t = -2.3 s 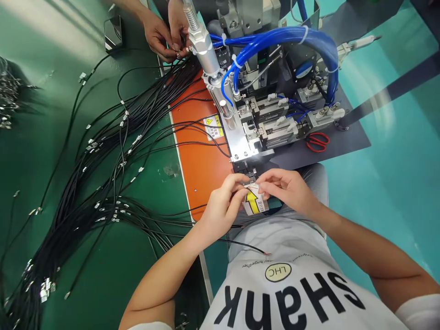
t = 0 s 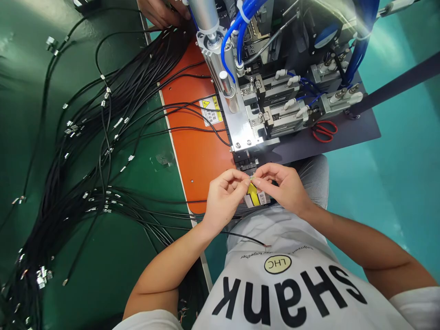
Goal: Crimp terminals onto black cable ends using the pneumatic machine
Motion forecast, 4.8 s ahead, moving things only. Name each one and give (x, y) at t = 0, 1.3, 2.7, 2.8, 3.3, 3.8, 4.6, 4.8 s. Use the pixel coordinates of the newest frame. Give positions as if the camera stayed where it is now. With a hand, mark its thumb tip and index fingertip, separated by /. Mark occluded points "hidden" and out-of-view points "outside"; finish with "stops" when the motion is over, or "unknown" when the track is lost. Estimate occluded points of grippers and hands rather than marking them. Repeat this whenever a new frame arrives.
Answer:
black cable: (190, 202) (191, 200) (195, 180) stops
left hand: (251, 179)/(248, 183) (253, 180)/(251, 183) (241, 170)/(250, 163) stops
right hand: (253, 180)/(254, 182) (258, 178)/(257, 181) (257, 157)/(261, 161) stops

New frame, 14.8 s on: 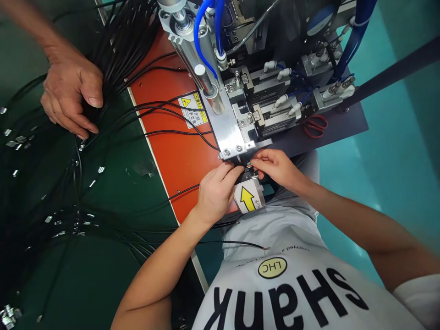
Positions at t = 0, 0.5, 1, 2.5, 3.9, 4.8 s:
black cable: (176, 196) (176, 197) (172, 185) (167, 168) stops
black cable: hidden hidden hidden (177, 255) (176, 227) (173, 232)
left hand: (235, 177)/(243, 169) (224, 184)/(231, 174) (213, 196)/(219, 175) (196, 257)/(197, 250) (248, 200)/(252, 198) (250, 202)/(250, 196)

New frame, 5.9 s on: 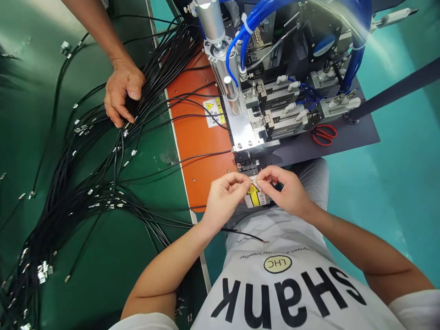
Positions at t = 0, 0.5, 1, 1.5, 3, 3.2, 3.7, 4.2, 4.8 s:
black cable: (192, 208) (192, 208) (194, 207) (194, 207) (194, 176) stops
left hand: (252, 182)/(250, 185) (250, 181)/(248, 186) (252, 182)/(249, 186) (254, 183)/(251, 185) (239, 170)/(249, 163) (241, 171)/(250, 162) stops
right hand: (259, 182)/(259, 184) (258, 185)/(253, 181) (254, 183)/(255, 183) (256, 183)/(255, 182) (258, 157)/(260, 161) (258, 157)/(260, 161) (258, 157)/(260, 161) (260, 158)/(261, 161) (263, 162)/(263, 162)

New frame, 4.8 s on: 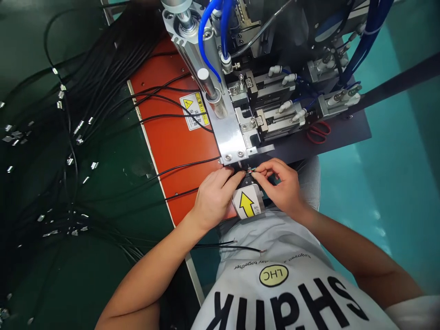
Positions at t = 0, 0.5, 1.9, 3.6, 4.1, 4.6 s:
black cable: (173, 196) (172, 198) (174, 202) (99, 170) (119, 152) (119, 152)
black cable: (202, 245) (202, 245) (202, 245) (202, 245) (155, 235) (192, 221)
left hand: (236, 186)/(244, 173) (235, 185)/(244, 175) (234, 183)/(242, 176) (67, 191)/(71, 176) (131, 230)/(143, 223) (183, 243)/(195, 228)

